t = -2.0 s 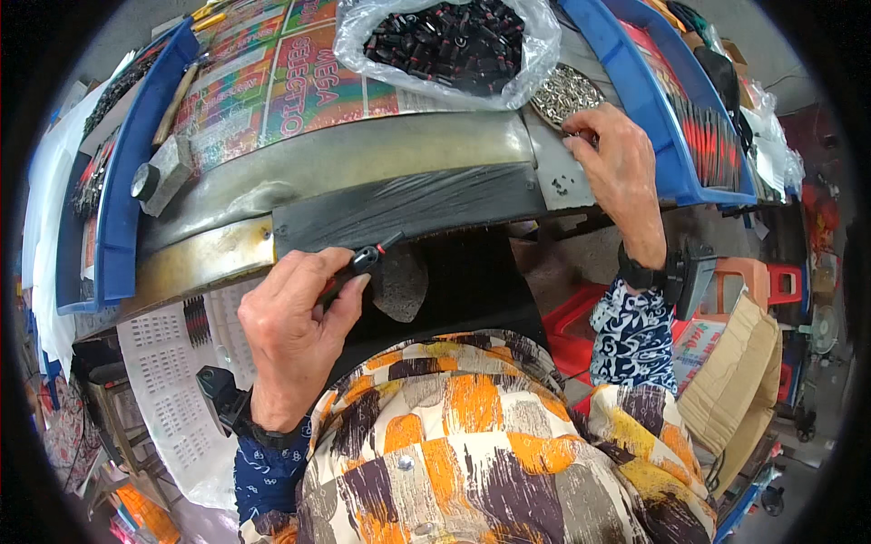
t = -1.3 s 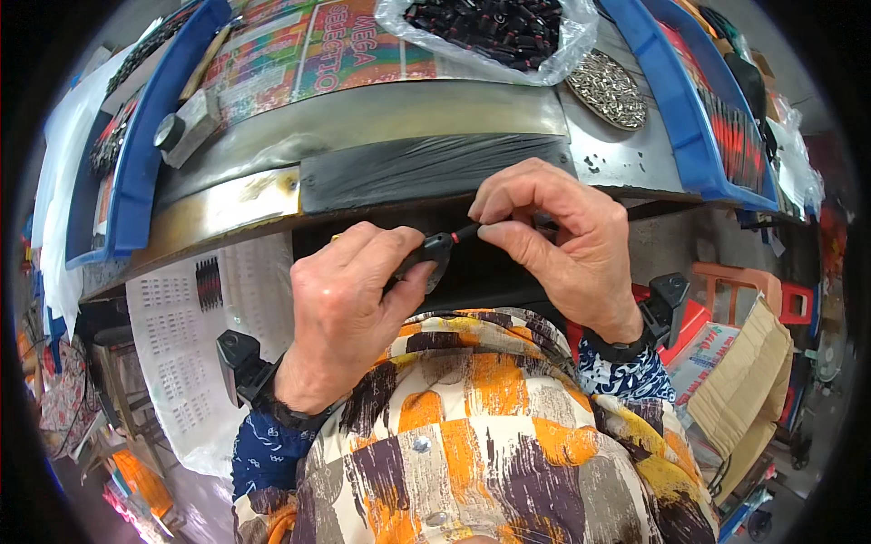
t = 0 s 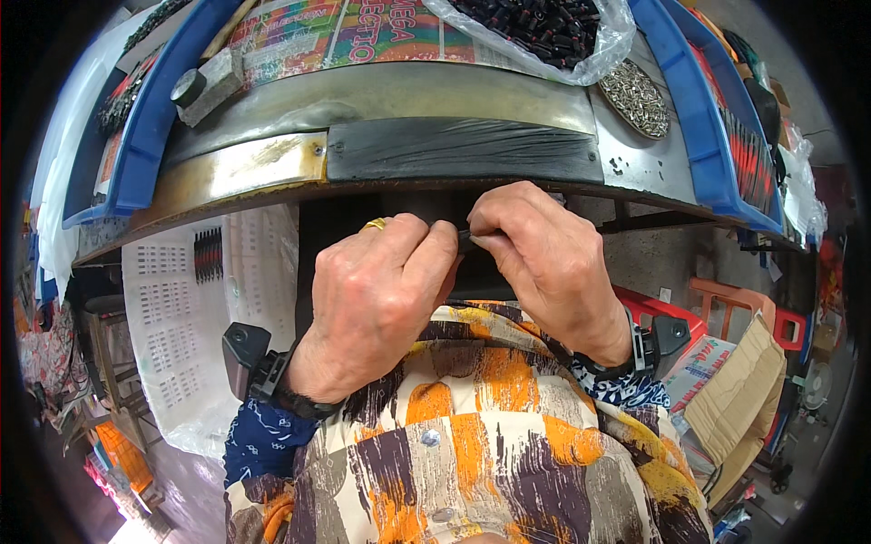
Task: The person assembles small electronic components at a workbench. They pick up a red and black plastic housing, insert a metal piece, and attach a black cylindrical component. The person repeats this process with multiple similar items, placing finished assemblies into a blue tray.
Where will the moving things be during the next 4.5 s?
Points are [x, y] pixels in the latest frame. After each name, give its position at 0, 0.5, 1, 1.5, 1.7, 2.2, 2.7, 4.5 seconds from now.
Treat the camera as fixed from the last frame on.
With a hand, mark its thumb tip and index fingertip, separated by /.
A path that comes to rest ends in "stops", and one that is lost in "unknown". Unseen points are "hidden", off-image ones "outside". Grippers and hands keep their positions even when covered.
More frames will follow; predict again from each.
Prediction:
black and red drawing compass: [461, 241] [461, 240] [464, 236] [467, 226] [467, 225] [464, 223] [478, 219] [449, 205]
left hand: [431, 264]/[443, 233] [431, 264]/[443, 233] [430, 256]/[445, 224] [443, 241]/[449, 214] [435, 243]/[449, 214] [436, 236]/[453, 208] [451, 227]/[467, 204] [436, 226]/[435, 197]
right hand: [485, 239]/[484, 223] [479, 240]/[481, 223] [479, 228]/[480, 208] [473, 223]/[461, 213] [474, 219]/[461, 217] [471, 206]/[464, 204] [477, 201]/[475, 201] [612, 125]/[612, 117]

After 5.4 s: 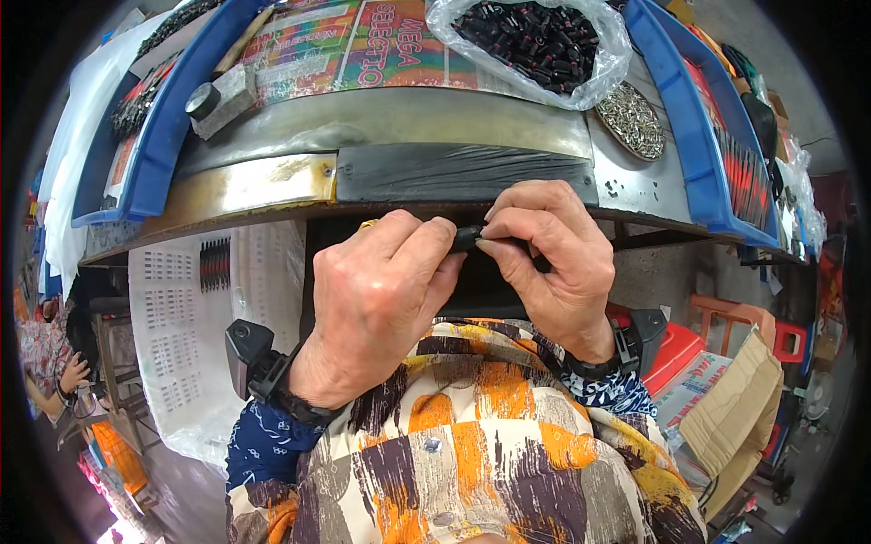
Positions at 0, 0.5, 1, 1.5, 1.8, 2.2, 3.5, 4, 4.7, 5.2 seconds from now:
black and red drawing compass: [463, 239] [464, 236] [465, 231] [469, 236] [466, 242] [461, 234] [303, 192] [145, 123] [262, 79] [131, 69]
left hand: [446, 260]/[449, 236] [444, 253]/[447, 234] [444, 253]/[449, 229] [445, 256]/[452, 227] [448, 254]/[453, 232] [445, 248]/[448, 229] [304, 211]/[291, 188] [147, 134]/[141, 123] [261, 85]/[248, 81] [130, 78]/[124, 79]
right hand: [487, 241]/[498, 226] [481, 250]/[490, 232] [482, 242]/[488, 230] [474, 246]/[470, 213] [473, 230]/[463, 230] [469, 219]/[461, 220] [508, 203]/[500, 175] [563, 181]/[553, 165] [565, 187]/[559, 175] [556, 203]/[555, 178]

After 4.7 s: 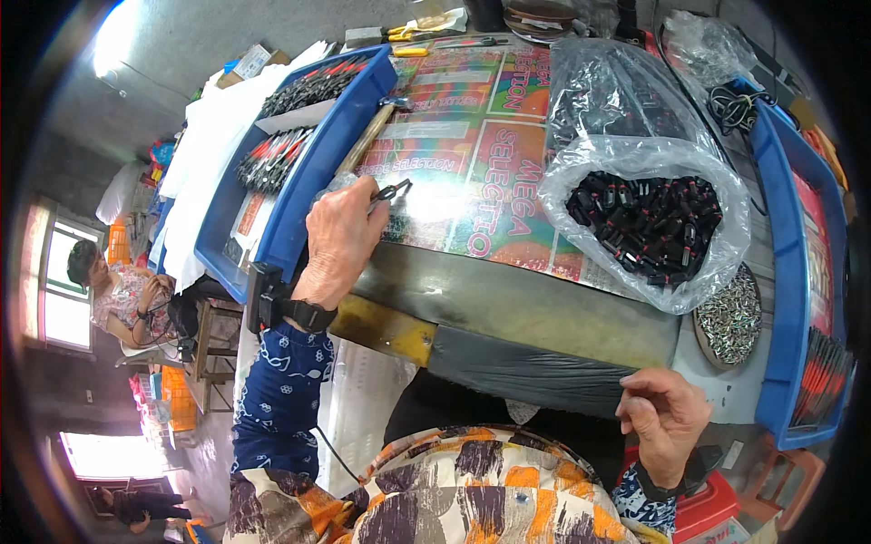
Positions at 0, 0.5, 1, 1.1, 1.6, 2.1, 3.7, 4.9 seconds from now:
black and red drawing compass: [384, 194] [248, 160] [380, 34] [415, 48] [472, 55] [475, 50] hidden hidden
left hand: [383, 202]/[370, 194] [248, 170]/[242, 167] [373, 44]/[374, 35] [412, 54]/[415, 42] [463, 60]/[467, 50] [463, 53]/[470, 45] [344, 174]/[369, 148] [440, 401]/[445, 392]
right hand: [628, 396]/[628, 381] [611, 412]/[619, 391] [618, 411]/[620, 396] [619, 412]/[619, 395] [619, 432]/[622, 409] [619, 444]/[623, 420] [548, 491]/[571, 489] [549, 509]/[575, 504]

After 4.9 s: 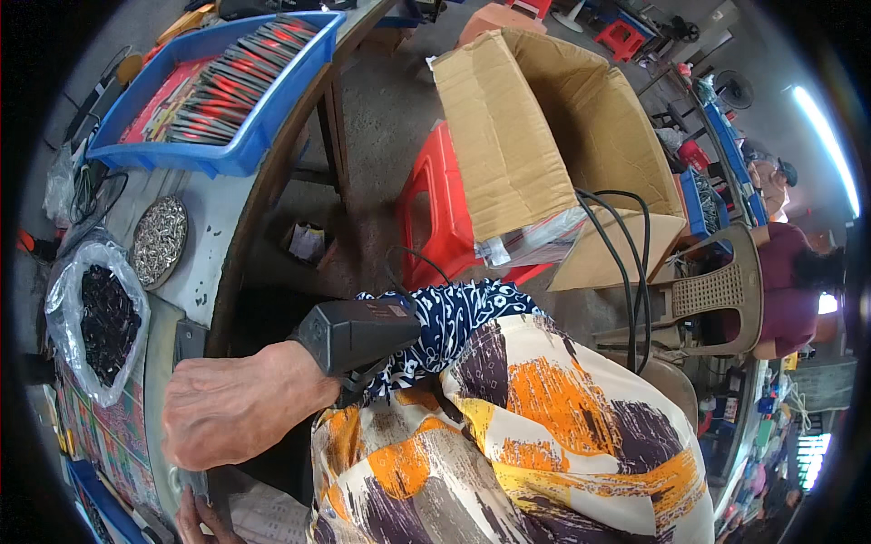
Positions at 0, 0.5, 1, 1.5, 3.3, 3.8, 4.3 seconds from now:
left hand: [194, 499]/[191, 494] [210, 493]/[206, 488] [185, 531]/[170, 517] outside unknown
right hand: [207, 456]/[211, 431] [260, 384]/[270, 371] [268, 377]/[273, 369] [289, 415]/[291, 409] [433, 214]/[437, 214] [458, 247]/[461, 248] [401, 225]/[400, 223]

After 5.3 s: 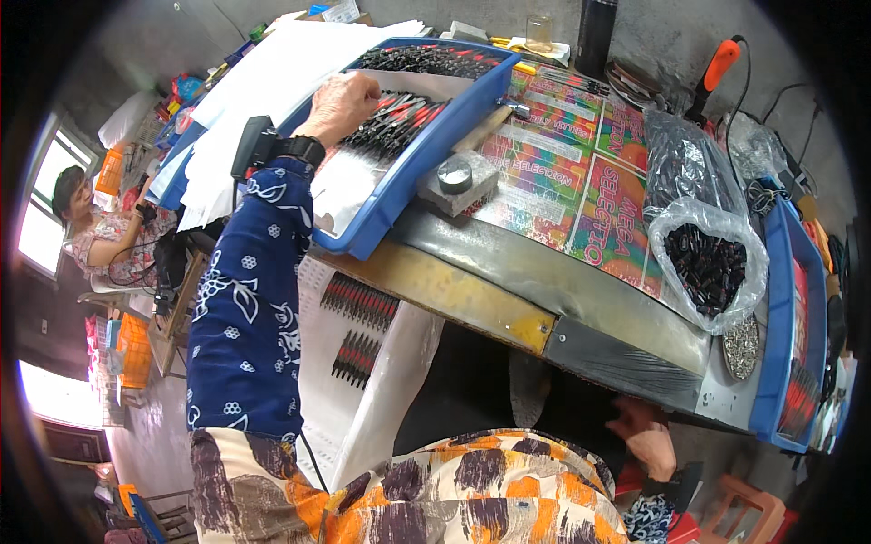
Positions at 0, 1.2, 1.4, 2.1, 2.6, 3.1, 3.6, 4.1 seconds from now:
grey and red compass leg with black tip: hidden hidden hidden [426, 109] [533, 254] [628, 373] [616, 383] [615, 401]
grey and red compass leg with needle tip: hidden hidden hidden hidden hidden [785, 396] [639, 411] [621, 406]
left hand: [374, 100]/[376, 96] [355, 101]/[350, 100] [347, 97]/[342, 93] [426, 125]/[425, 117] [540, 252]/[540, 237] [630, 378]/[630, 363] [615, 394]/[612, 383] [617, 405]/[622, 385]
right hand: [612, 427]/[621, 405] [623, 454]/[629, 414] [669, 424]/[679, 393] [798, 368]/[804, 354] [792, 367]/[800, 362] [790, 387]/[788, 387] [625, 423]/[637, 377] [600, 424]/[626, 365]

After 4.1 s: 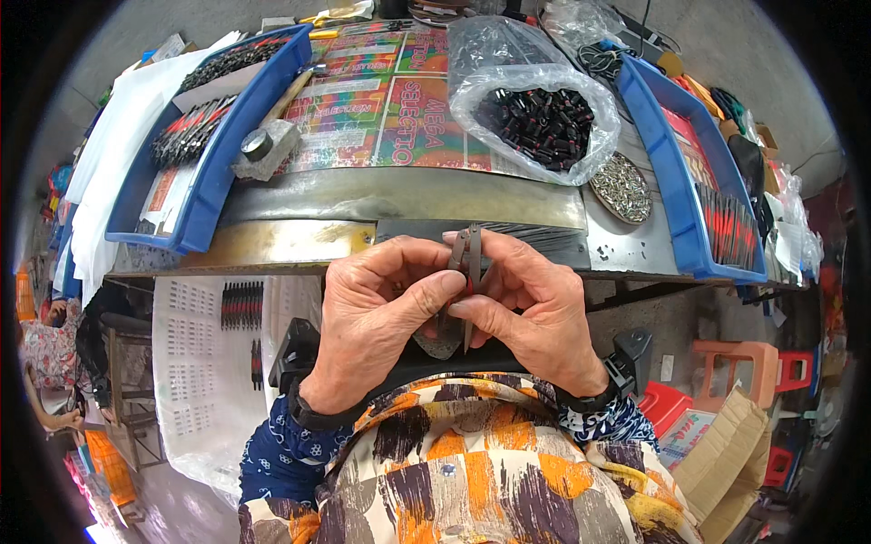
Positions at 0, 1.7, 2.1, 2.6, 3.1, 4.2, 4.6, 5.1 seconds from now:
grey and red compass leg with black tip: [453, 276] [456, 277] [452, 269] [403, 189] [361, 150] [361, 136] [351, 133] [384, 260]
grey and red compass leg with needle tip: [472, 283] [469, 280] [466, 271] [421, 190] [381, 148] [376, 134] [368, 130] [396, 258]
left hand: [453, 278]/[457, 258] [456, 277]/[458, 265] [454, 259]/[458, 257] [402, 164]/[407, 160] [355, 126]/[366, 114] [360, 114]/[369, 109] [349, 113]/[355, 104] [389, 228]/[394, 221]
right hand: [456, 311]/[456, 238] [450, 312]/[452, 237] [447, 298]/[446, 227] [399, 210]/[392, 137] [359, 165]/[353, 97] [356, 153]/[347, 93] [347, 149]/[339, 91] [404, 200]/[388, 179]

